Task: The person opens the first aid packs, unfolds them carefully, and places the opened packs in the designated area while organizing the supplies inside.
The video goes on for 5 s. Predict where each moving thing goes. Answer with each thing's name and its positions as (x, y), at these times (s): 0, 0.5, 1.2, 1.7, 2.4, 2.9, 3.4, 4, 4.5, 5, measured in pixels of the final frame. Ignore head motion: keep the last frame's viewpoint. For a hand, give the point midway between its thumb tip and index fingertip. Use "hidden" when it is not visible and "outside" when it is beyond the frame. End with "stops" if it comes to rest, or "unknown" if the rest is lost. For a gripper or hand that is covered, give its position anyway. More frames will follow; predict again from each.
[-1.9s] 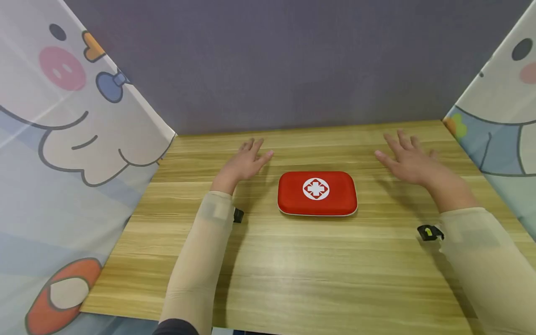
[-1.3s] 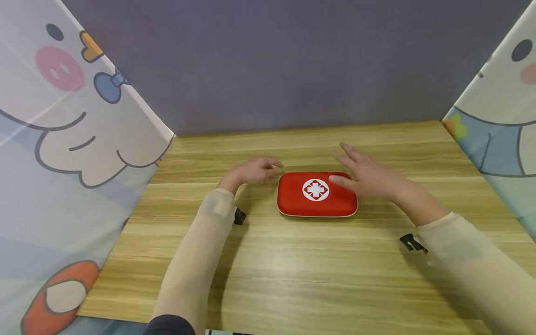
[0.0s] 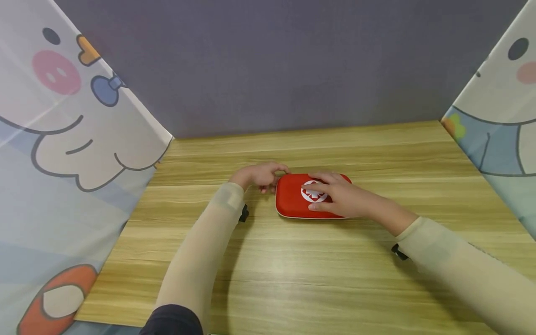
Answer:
left hand: (283, 180) (283, 182) (273, 185) (266, 190) (260, 211) (261, 217) (265, 224) (270, 228) (279, 234) (292, 236)

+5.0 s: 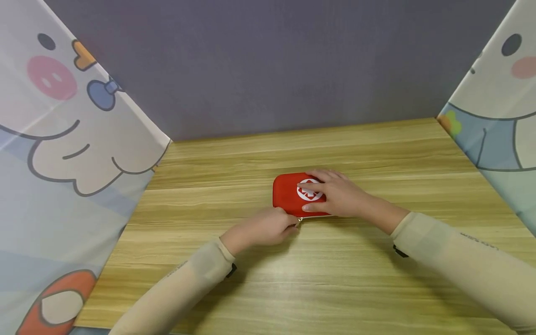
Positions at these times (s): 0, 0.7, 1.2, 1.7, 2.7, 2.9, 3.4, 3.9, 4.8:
left hand: (292, 236) (302, 238) (305, 237) (291, 230) (301, 244) (295, 244) (299, 249) (298, 248) (292, 252)
right hand: (304, 199) (303, 199) (302, 198) (309, 195) (308, 193) (308, 192) (307, 190) (308, 189) (306, 204)

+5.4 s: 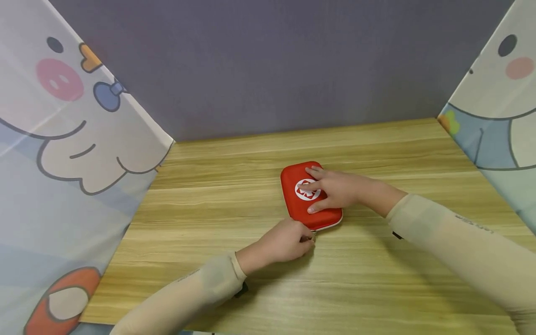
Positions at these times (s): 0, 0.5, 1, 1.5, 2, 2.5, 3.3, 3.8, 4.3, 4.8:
left hand: (306, 251) (316, 248) (328, 243) (319, 243) (279, 231) (278, 234) (283, 228) (283, 234) (283, 194) (287, 202)
right hand: (305, 201) (304, 199) (303, 198) (306, 197) (323, 203) (315, 196) (313, 194) (317, 198) (323, 199) (320, 188)

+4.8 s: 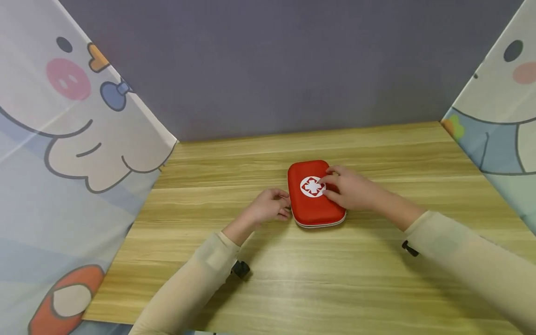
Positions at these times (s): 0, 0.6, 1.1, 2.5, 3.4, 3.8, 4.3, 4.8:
red zippered first aid case: (315, 194) (315, 194) (314, 192) (321, 189) (334, 187) (323, 189) (324, 193) (324, 194)
left hand: (291, 203) (292, 197) (294, 195) (314, 165) (290, 188) (277, 185) (276, 186) (276, 190)
right hand: (324, 189) (323, 194) (324, 192) (324, 164) (373, 157) (373, 173) (374, 193) (374, 194)

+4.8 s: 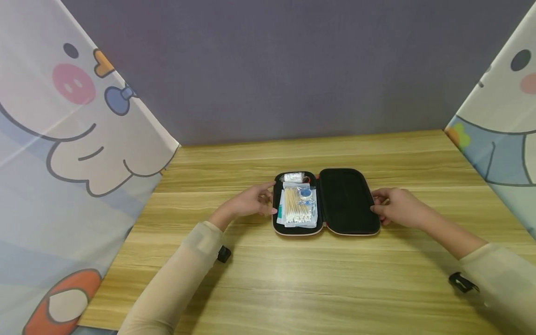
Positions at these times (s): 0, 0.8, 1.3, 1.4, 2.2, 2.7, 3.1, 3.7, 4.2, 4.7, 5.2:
packet of cotton swabs: (297, 205) (297, 205) (297, 205) (297, 205) (297, 205) (294, 207) (291, 207) (293, 207) (293, 205) (304, 195) (313, 202)
right hand: (375, 203) (376, 202) (360, 183) (355, 182) (305, 194) (288, 211) (287, 205) (297, 225) (302, 218) (319, 211) (319, 203)

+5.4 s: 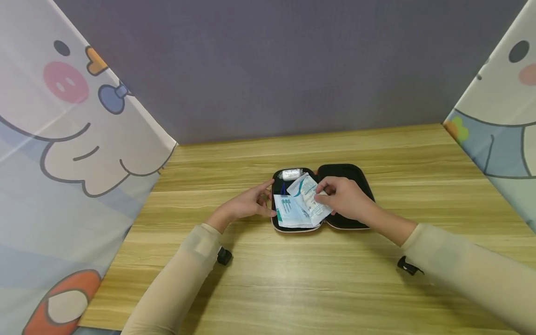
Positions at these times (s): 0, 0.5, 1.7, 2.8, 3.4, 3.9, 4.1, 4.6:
packet of cotton swabs: (311, 198) (324, 185) (370, 188) (349, 192) (339, 192) (338, 192) (337, 190) (336, 187)
right hand: (318, 199) (331, 184) (379, 185) (360, 191) (352, 191) (354, 198) stops

